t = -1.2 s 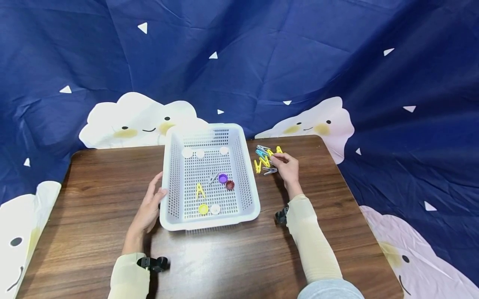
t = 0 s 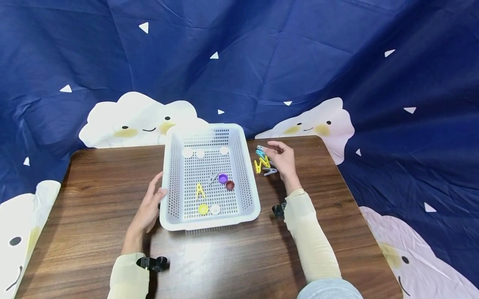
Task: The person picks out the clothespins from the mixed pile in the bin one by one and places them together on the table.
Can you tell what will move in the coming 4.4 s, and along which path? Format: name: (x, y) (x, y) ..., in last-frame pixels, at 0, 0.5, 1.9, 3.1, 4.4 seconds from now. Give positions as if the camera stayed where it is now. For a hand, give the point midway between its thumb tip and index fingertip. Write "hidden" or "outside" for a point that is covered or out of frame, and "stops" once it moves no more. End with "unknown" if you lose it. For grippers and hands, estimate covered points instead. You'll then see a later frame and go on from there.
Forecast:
right hand: (271, 146) (269, 138) (238, 137) (215, 163) (213, 175)

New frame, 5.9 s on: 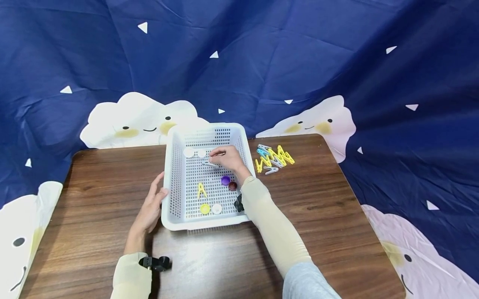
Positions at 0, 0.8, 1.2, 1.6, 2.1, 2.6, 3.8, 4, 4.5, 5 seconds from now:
gray clothespin: (210, 164) (217, 156) (221, 151) (227, 150) (237, 145) (244, 147) (273, 160) (276, 162) (278, 164) (280, 168)
right hand: (216, 157) (223, 149) (228, 146) (234, 142) (244, 140) (251, 141) (275, 150) (278, 152) (286, 157) (289, 163)

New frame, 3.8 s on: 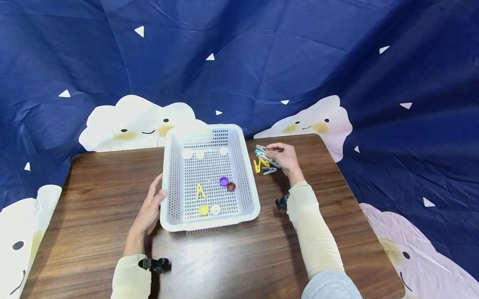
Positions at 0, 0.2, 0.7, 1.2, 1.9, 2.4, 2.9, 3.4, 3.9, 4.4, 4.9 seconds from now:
gray clothespin: (270, 160) (273, 162) (276, 164) (278, 168) stops
right hand: (272, 151) (276, 152) (283, 157) (287, 163) (289, 164) (289, 166) (290, 163) (290, 160) (284, 153) (277, 148) (268, 147)

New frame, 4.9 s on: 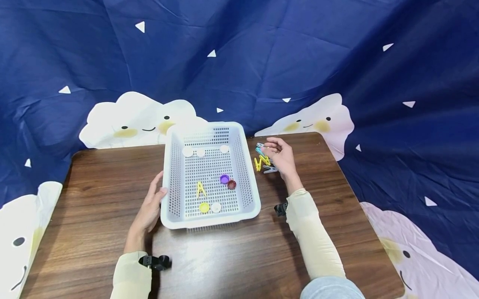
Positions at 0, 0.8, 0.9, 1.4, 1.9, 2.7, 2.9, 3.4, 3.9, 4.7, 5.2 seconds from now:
right hand: (269, 145) (248, 151) (245, 152) (233, 157) (220, 165) (205, 184) (204, 185) (202, 187) (204, 191) (203, 185) (202, 180)

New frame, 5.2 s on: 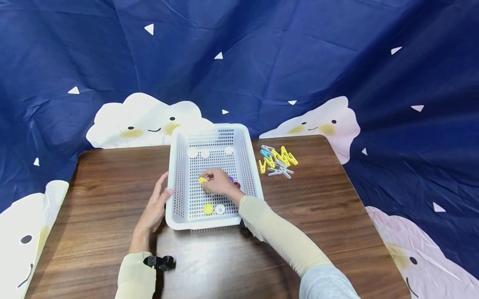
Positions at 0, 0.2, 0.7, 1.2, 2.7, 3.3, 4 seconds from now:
yellow clothespin: (204, 182) (205, 180) (214, 174) (224, 168) (262, 161) (270, 167) (277, 173)
right hand: (207, 181) (209, 178) (218, 171) (229, 165) (268, 158) (276, 164) (282, 170)

